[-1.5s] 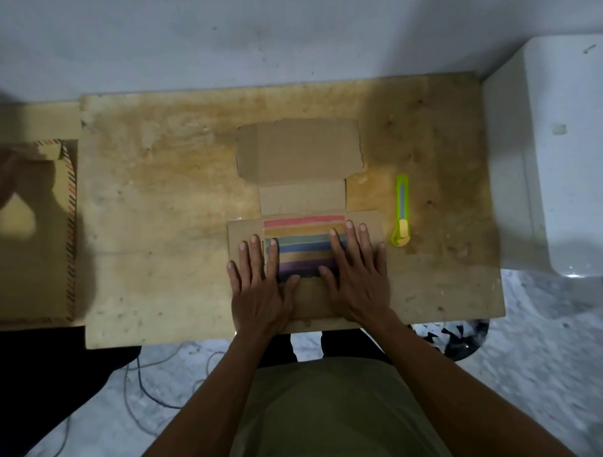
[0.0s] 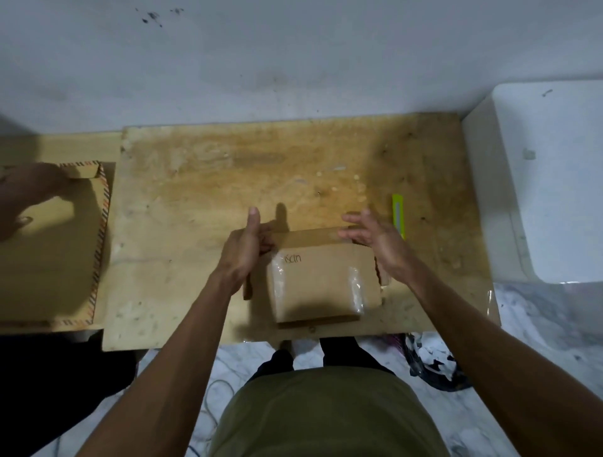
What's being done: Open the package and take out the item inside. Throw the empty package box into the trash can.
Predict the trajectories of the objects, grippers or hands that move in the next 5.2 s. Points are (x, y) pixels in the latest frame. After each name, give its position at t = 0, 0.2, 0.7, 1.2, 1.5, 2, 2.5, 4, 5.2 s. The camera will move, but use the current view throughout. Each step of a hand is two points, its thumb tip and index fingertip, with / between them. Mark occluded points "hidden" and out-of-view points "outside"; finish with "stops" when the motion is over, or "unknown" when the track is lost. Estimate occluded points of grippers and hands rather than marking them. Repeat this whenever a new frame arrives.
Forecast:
flattened brown cardboard box: (316, 278) (312, 294) (308, 283) (308, 279) (308, 281) (310, 277) (307, 275) (318, 269) outside
left hand: (253, 205)/(278, 227) (285, 255)/(289, 263) (299, 287)/(284, 252) (302, 283)/(239, 250) (304, 282)/(266, 239) (294, 265)/(288, 239) (293, 266)/(286, 239) (304, 259)/(294, 233) (510, 445)/(503, 423)
right hand: (364, 206)/(339, 219) (336, 258)/(330, 247) (326, 282)/(331, 250) (323, 279)/(364, 243) (321, 277)/(347, 233) (326, 261)/(334, 234) (320, 264)/(328, 237) (326, 257)/(357, 233) outside

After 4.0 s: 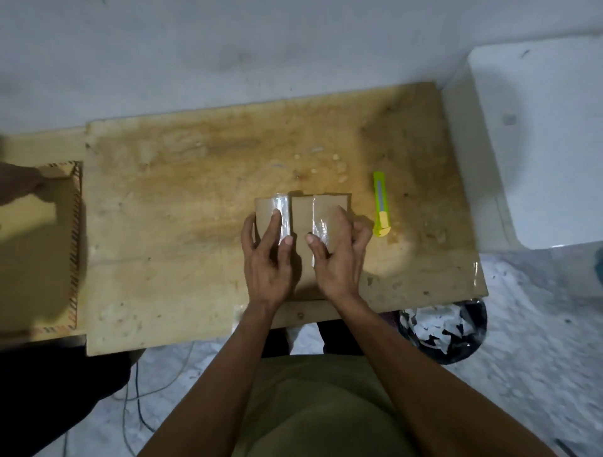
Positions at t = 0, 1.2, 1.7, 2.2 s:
flattened brown cardboard box: (302, 245) (496, 411) (470, 352) (454, 324)
left hand: (287, 236)/(276, 212) (501, 398)/(494, 379) (472, 341)/(463, 336) (463, 314)/(449, 301)
right hand: (310, 233)/(338, 207) (526, 426)/(534, 422) (488, 356)/(483, 355) (472, 338)/(473, 334)

